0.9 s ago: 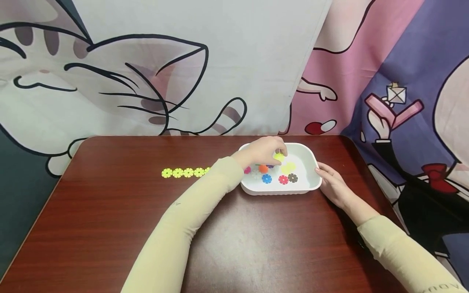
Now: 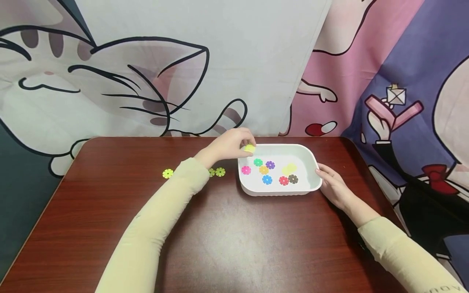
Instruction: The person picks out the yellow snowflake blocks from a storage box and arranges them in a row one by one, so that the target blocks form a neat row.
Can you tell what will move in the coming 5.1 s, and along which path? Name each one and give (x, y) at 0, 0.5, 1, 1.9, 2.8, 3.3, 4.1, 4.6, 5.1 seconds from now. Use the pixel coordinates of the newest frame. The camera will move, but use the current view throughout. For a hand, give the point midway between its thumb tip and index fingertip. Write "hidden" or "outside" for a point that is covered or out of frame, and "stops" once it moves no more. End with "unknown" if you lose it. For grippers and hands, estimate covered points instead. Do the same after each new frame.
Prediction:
yellow snowflake block: (249, 148) (224, 148) (198, 156) (173, 167) (156, 173) stops
left hand: (253, 151) (227, 149) (201, 158) (175, 169) (158, 174) (159, 174) (158, 172) (166, 163) (186, 157)

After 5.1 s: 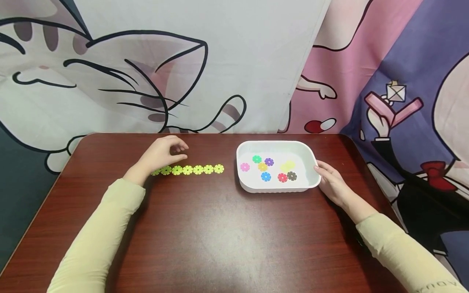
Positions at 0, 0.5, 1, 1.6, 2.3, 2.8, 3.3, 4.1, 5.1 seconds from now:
yellow snowflake block: (286, 168) (286, 168) (286, 168) (286, 168) (286, 168) (286, 167) (285, 167) (284, 167) (273, 159)
left hand: (185, 153) (207, 149) (234, 148) (269, 154) (285, 165) (285, 166) (286, 168) (285, 168) (275, 162)

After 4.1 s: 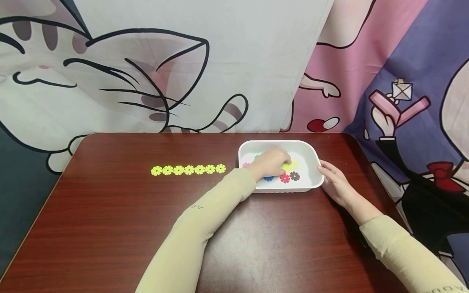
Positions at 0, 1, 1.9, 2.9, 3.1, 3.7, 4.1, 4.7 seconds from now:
yellow snowflake block: (287, 167) (275, 159) (250, 154) (204, 155) (196, 155) (175, 158) (160, 162) (147, 168)
left hand: (288, 168) (277, 162) (251, 156) (204, 156) (196, 157) (174, 161) (159, 163) (145, 169)

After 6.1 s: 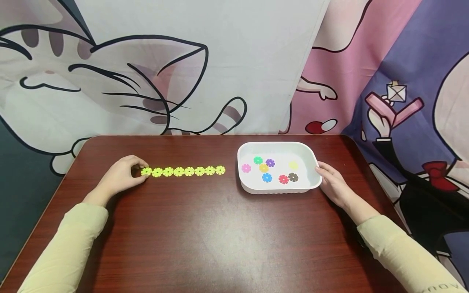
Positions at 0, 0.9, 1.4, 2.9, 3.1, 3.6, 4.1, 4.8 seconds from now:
left hand: (144, 172) (163, 159) (184, 153) (243, 148) (252, 148) (272, 151) (284, 153) (293, 159)

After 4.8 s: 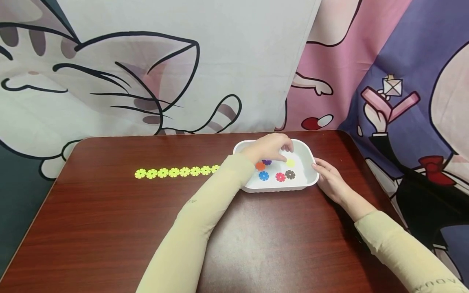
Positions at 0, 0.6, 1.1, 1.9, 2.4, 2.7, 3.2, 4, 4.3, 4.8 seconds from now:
yellow snowflake block: (290, 163) (290, 163) (290, 163) (289, 162) (287, 166) (286, 166) (284, 160) (281, 157) (277, 155) (268, 150)
left hand: (289, 156) (288, 163) (292, 162) (289, 164) (290, 167) (288, 166) (286, 161) (283, 160) (279, 158) (270, 153)

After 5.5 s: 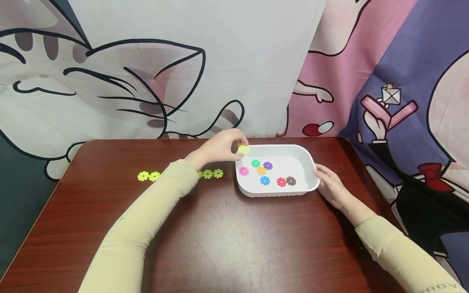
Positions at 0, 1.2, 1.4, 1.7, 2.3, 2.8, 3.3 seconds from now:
yellow snowflake block: (243, 150) (190, 153) (181, 155) (168, 159) (146, 168) (131, 172) (131, 175)
left hand: (244, 150) (189, 154) (180, 157) (167, 161) (144, 169) (130, 173) (130, 176)

